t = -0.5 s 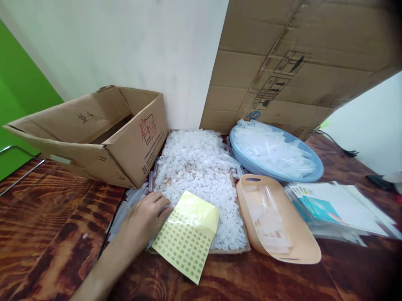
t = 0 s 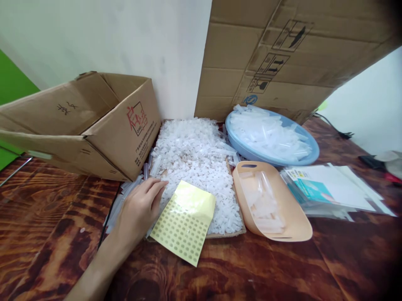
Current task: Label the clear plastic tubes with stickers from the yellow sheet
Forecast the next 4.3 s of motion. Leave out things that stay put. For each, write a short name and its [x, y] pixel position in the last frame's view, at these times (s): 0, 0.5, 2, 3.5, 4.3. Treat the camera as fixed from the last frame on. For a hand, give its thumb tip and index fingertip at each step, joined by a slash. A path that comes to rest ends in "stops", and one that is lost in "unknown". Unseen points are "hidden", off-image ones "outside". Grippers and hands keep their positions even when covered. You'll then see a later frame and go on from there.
clear plastic tube: hidden [221, 215] [216, 218] [209, 212] [214, 216]
left hand: [162, 189]/[168, 183] [170, 192]/[171, 193] [154, 182]/[158, 180] [187, 202]/[185, 202] [192, 219]/[197, 213]

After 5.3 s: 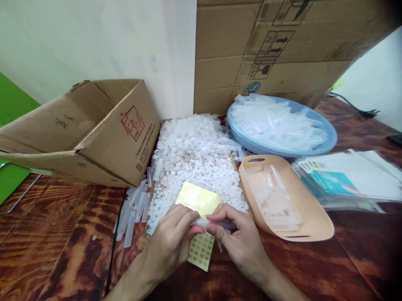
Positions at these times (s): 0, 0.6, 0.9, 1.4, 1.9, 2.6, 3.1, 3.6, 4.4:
yellow sticker sheet: [199, 224] [199, 217] [201, 208] [207, 224] [209, 223] [204, 231] [203, 232] [198, 219] [196, 223]
clear plastic tube: [217, 224] [246, 197] [237, 207] [235, 232] [233, 237] [232, 240] [235, 224] [221, 245] [220, 244]
left hand: [199, 224]/[203, 223] [195, 216]/[197, 196] [190, 211]/[194, 197] [196, 219]/[201, 219] [203, 225]/[201, 230] [191, 219]/[196, 221] [186, 216]/[190, 222] [207, 241]/[213, 249] [211, 240]/[213, 242]
right hand: [204, 223]/[210, 226] [235, 197]/[233, 199] [217, 205]/[218, 204] [205, 223]/[204, 231] [206, 223]/[201, 226] [204, 225]/[198, 226] [208, 213]/[210, 225] [201, 233]/[223, 255] [205, 233]/[219, 250]

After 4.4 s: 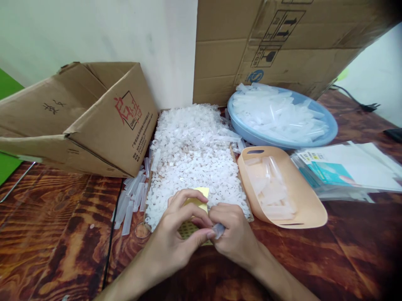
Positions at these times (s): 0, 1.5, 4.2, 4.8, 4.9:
yellow sticker sheet: [195, 211] [208, 222] [197, 229] [194, 237] [194, 237]
clear plastic tube: [217, 231] [241, 218] [244, 143] hidden hidden
left hand: [209, 227]/[211, 228] [209, 235]/[209, 204] [156, 285]/[156, 256] [168, 185]/[162, 167] [170, 187]/[165, 172]
right hand: [202, 221]/[216, 236] [247, 202]/[237, 232] [243, 141]/[245, 143] [213, 175]/[203, 176] [206, 169]/[202, 171]

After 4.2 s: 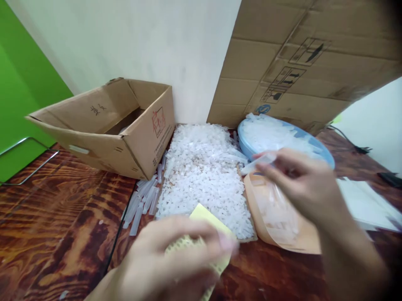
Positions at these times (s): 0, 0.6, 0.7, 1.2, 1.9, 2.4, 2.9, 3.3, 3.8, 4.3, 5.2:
clear plastic tube: hidden [182, 185] [178, 189] [175, 190] [178, 192] [195, 206] [205, 217] [204, 225] [204, 222] [199, 218] [206, 215]
small clear plastic cap: hidden hidden hidden hidden hidden hidden hidden hidden hidden [227, 209] [216, 213]
left hand: [168, 286]/[175, 254] [186, 191]/[182, 174] [187, 193]/[183, 179] [184, 188]/[177, 186] [187, 190]/[187, 186] [199, 206]/[203, 202] [204, 220]/[209, 213] [206, 226]/[208, 228] [206, 224]/[208, 229] [200, 217]/[195, 230] [198, 213]/[190, 229]
right hand: [258, 162]/[259, 165] [224, 189]/[214, 189] [217, 183]/[212, 184] [211, 177]/[209, 178] [220, 181]/[212, 181] [214, 206]/[212, 205] [220, 215]/[218, 218] [223, 221]/[223, 228] [221, 220]/[221, 225] [218, 211]/[220, 206] [215, 216]/[211, 209]

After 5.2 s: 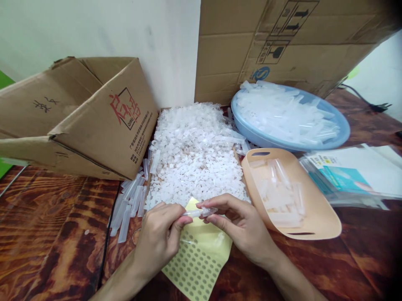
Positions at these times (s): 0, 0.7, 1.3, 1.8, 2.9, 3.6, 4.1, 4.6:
clear plastic tube: [195, 214] [198, 224] [203, 226] [200, 221] [197, 208] [194, 210] [193, 211] [193, 216]
left hand: [186, 213]/[178, 233] [196, 223]/[190, 236] [201, 228]/[203, 217] [194, 225]/[195, 231] [195, 210]/[194, 224] [197, 215]/[191, 206] [196, 213]/[193, 208] [192, 215]/[193, 213]
right hand: [205, 215]/[201, 207] [206, 215]/[210, 233] [205, 218]/[218, 243] [213, 219]/[213, 232] [214, 210]/[207, 206] [211, 211]/[208, 209] [213, 214]/[209, 220] [211, 214]/[207, 213]

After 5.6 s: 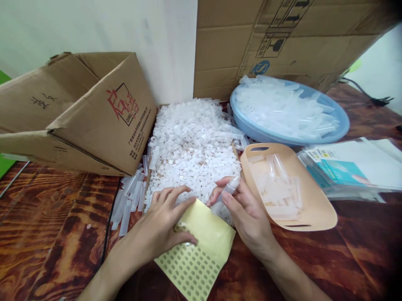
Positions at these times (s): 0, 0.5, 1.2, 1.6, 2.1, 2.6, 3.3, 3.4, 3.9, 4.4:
yellow sticker sheet: [197, 249] [194, 222] [196, 228] [200, 214] [199, 215] [199, 215] [186, 204] [185, 206] stops
clear plastic tube: [231, 187] [227, 182] [231, 208] [240, 210] [238, 216] [236, 217] [217, 219] [215, 221] stops
left hand: [194, 236]/[197, 199] [183, 208]/[191, 187] [184, 209]/[190, 201] [191, 215]/[199, 207] [191, 214]/[194, 214] [185, 212]/[188, 217] [201, 224]/[203, 230] [202, 222]/[204, 227] [205, 219]/[206, 224] [206, 218]/[207, 224]
right hand: [224, 192]/[218, 186] [229, 191]/[238, 193] [206, 228]/[192, 221] [206, 217]/[199, 213] [203, 215]/[194, 211] [202, 218]/[199, 221] [198, 211]/[206, 211] [196, 213]/[206, 211] [201, 213]/[205, 212] [204, 213]/[204, 212]

